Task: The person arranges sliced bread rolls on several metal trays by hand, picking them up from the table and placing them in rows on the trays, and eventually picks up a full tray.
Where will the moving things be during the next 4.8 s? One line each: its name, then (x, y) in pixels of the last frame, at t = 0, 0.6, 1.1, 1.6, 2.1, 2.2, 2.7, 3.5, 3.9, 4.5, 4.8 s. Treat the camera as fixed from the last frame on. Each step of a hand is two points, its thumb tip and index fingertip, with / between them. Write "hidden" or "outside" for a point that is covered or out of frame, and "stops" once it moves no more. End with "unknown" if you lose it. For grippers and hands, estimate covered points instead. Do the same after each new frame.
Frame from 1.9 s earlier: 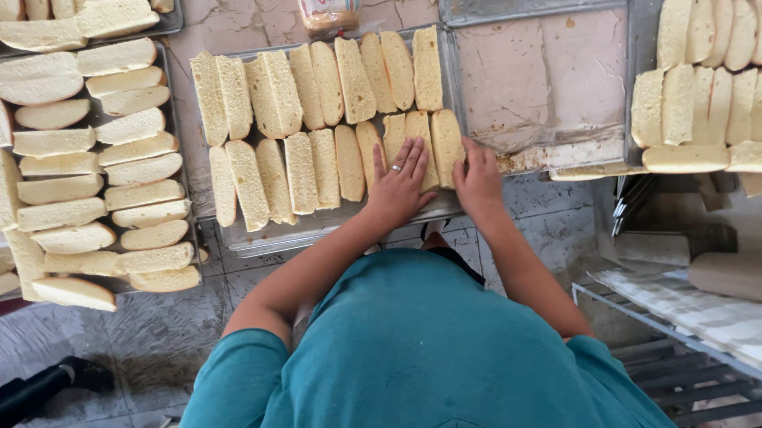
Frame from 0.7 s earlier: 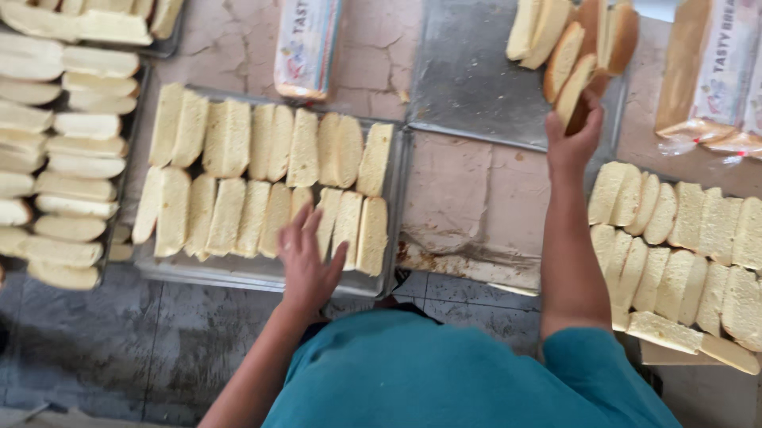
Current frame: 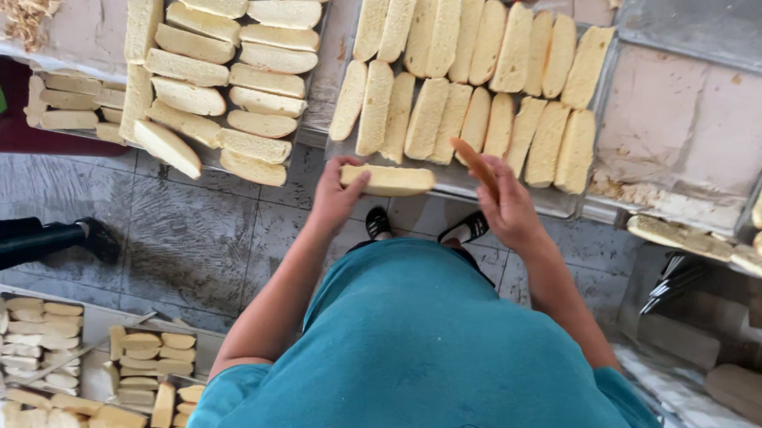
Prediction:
sliced bread roll half: (387, 180) (352, 164) (359, 168) (354, 169) (350, 165) (349, 163) (375, 175) (375, 175) (378, 192) (343, 190) (343, 190)
sliced bread roll half: (475, 166) (438, 180) (435, 187) stops
sliced bread roll half: hidden hidden hidden hidden hidden hidden hidden outside outside (501, 226) (495, 226)
left hand: (369, 174)/(360, 164) (354, 166)/(316, 138) (379, 187)/(332, 136) (367, 136)/(350, 96) (366, 140)/(366, 93) (366, 139)/(364, 92) (359, 156)/(340, 121) (381, 211)/(355, 201) (399, 195)/(378, 182) (402, 219)/(398, 201) (436, 235)/(442, 215)
right hand: (479, 189)/(481, 160) (451, 190)/(460, 178) (439, 200)/(457, 169) (375, 186)/(361, 171) (384, 189)/(361, 173) (382, 188)/(359, 172) (535, 137)/(537, 126) unknown

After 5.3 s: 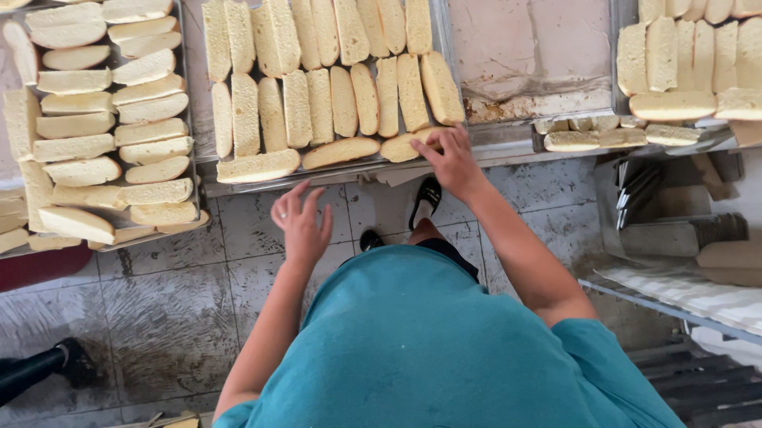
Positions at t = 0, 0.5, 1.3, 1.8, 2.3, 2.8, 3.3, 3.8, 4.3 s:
metal tray loaded with sliced rolls: (331, 74) (325, 65) (322, 78) (326, 84) (454, 175) (584, 256) (461, 180) (457, 177) (480, 162)
sliced bread roll half: (257, 166) (257, 166) (246, 161) (256, 176) (395, 301) (533, 334) (429, 252) (405, 189) hidden
sliced bread roll half: (341, 152) (341, 152) (340, 149) (354, 151) (471, 266) (580, 327) (470, 239) (447, 195) (455, 165)
sliced bread roll half: (412, 145) (419, 138) (424, 140) (439, 129) (556, 258) (653, 340) (531, 231) (503, 189) (495, 161)
left hand: (328, 209)/(321, 192) (195, 166)/(189, 157) (210, 157)/(222, 154) (219, 176)/(230, 167) (331, 271)/(337, 252) (470, 305)/(474, 285) (377, 253)/(375, 236) (364, 196)/(362, 181) (368, 180)/(367, 173)
right hand: (431, 153)/(414, 141) (464, 141)/(464, 128) (470, 128)/(465, 129) (479, 121)/(469, 111) (592, 265)/(585, 241) (690, 349)/(682, 330) (562, 225)/(554, 213) (526, 179)/(523, 170) (511, 199)/(512, 188)

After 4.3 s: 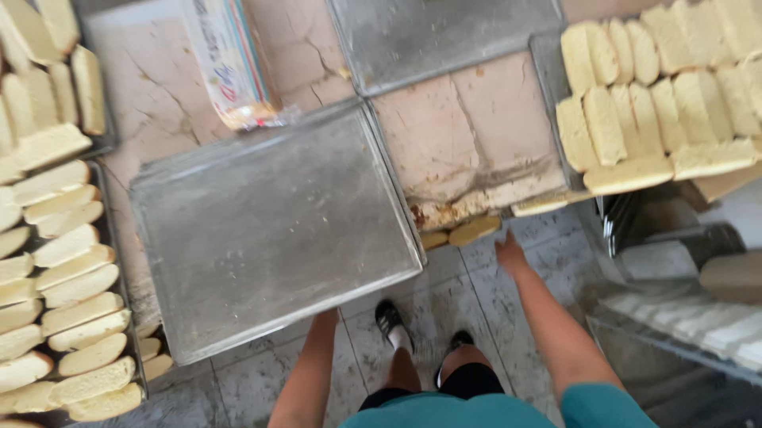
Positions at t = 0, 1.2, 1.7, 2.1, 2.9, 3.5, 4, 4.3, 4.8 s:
sliced bread roll half: hidden outside (428, 37) (244, 192) (175, 212) (149, 213) stops
sliced bread roll half: hidden outside (438, 40) (242, 206) (197, 206) (176, 204) stops
sliced bread roll half: hidden outside (477, 40) (277, 175) (297, 173) (304, 181) (242, 191) (213, 196) (201, 195)
left hand: (344, 279)/(343, 269) (267, 370)/(250, 377) (137, 284)/(113, 284) (249, 185)/(247, 183) (177, 198)/(162, 196) (152, 204)/(126, 195) (200, 212)/(175, 184) (201, 214)/(177, 186) (164, 222)/(146, 210)
right hand: (498, 269)/(497, 254) outside (445, 82)/(462, 49) (260, 250)/(245, 211) (232, 206)/(232, 191) (257, 192)/(256, 157) (249, 195)/(260, 189) (223, 194)/(235, 178) (460, 36)/(477, 23)

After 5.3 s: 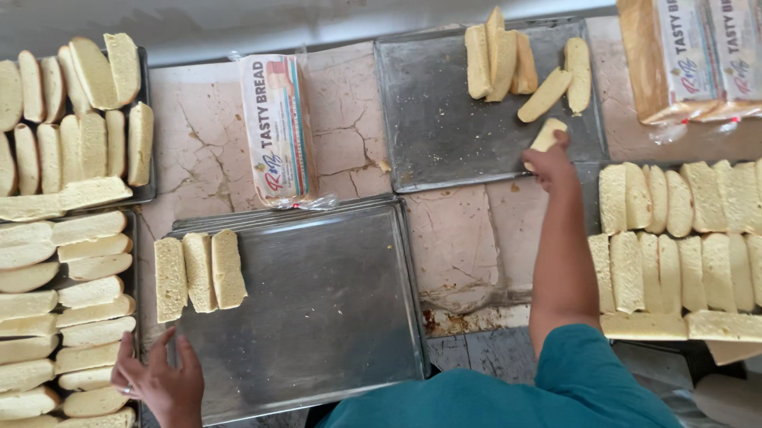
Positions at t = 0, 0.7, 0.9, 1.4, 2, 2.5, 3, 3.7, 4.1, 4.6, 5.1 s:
sliced bread roll half: (544, 94) (530, 107) (466, 152) (250, 278) stops
sliced bread roll half: (545, 141) (544, 95) (493, 135) (274, 261) (281, 259) (275, 271) stops
sliced bread roll half: (477, 61) (477, 61) (477, 61) (477, 61) (477, 61) (477, 61) (487, 53) (361, 246) (326, 250) (307, 249) (294, 268)
sliced bread roll half: (502, 65) (502, 65) (502, 65) (502, 65) (502, 65) (502, 65) (514, 50) (379, 234) (343, 246) (336, 241) (318, 264)
left hand: (178, 340)/(171, 339) (176, 351)/(169, 346) (188, 320)/(176, 308) (255, 297)/(233, 256) (252, 294)/(233, 254) (238, 292)/(223, 259) (218, 309)/(192, 295) (278, 307)/(247, 281) (321, 310)/(305, 271) (345, 275)/(326, 240) (349, 278)/(327, 242)
right hand: (527, 157)/(558, 133) (521, 105)/(552, 104) (478, 155)/(486, 145) (273, 278)/(295, 253) (294, 264)/(307, 251) (364, 222)/(372, 205) (487, 83)/(532, 44) (373, 258)/(378, 225) (349, 251)/(374, 227) (350, 245)/(360, 225) (412, 181)/(413, 179)

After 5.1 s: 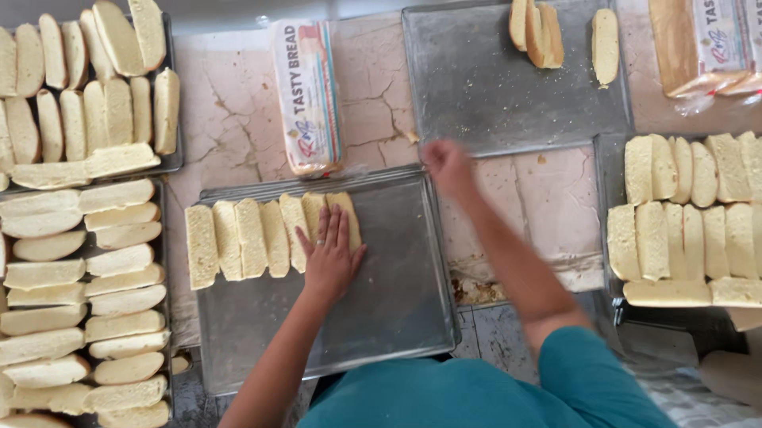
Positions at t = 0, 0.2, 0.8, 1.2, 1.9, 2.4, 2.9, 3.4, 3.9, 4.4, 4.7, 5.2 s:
sliced bread roll half: (536, 36) (531, 19) (521, 78) (383, 219) (358, 226) (365, 229) (343, 239) (350, 232) stops
sliced bread roll half: (551, 36) (547, 17) (554, 60) (403, 205) (368, 212) (417, 206) (374, 241) (380, 237) stops
sliced bread roll half: (519, 23) (519, 23) (519, 23) (519, 23) (519, 23) (519, 23) (519, 23) (519, 23) (519, 23) (507, 20) (476, 77) (391, 246)
sliced bread roll half: (605, 46) (605, 46) (605, 46) (605, 46) (605, 46) (605, 46) (605, 46) (605, 46) (579, 37) (528, 16) (489, 72) (419, 213)
left hand: (364, 247)/(342, 211) (364, 243)/(340, 210) (366, 238)/(345, 205) (372, 271)/(354, 238) (360, 255)/(356, 229) (393, 261)/(382, 226) (393, 263)/(380, 229) (391, 268)/(381, 231) (393, 257)/(382, 220) (397, 257)/(386, 221) (399, 260)/(387, 222) (393, 260)/(382, 228)
right hand: (423, 150)/(424, 149) (515, 55)/(534, 33) (537, 87)/(540, 77) (408, 222)/(410, 206) (365, 217)/(383, 210) (417, 209)/(418, 202) (412, 216)/(410, 196) (561, 104)/(582, 86) (554, 70)/(586, 38) (486, 43)/(514, 34) (461, 97)/(498, 62) (397, 243)/(433, 207)

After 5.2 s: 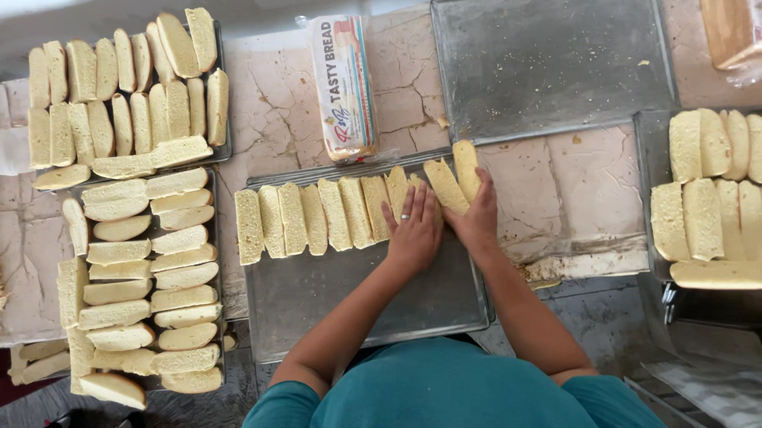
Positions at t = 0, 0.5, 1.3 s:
sliced bread roll half: (445, 187) (443, 190) (269, 297)
sliced bread roll half: (467, 169) (467, 173) (445, 192)
left hand: (439, 220)/(429, 189) (436, 237)/(431, 191) (271, 287)/(259, 281)
right hand: (443, 205)/(479, 168) (450, 199)/(467, 181) (393, 242)/(390, 224)

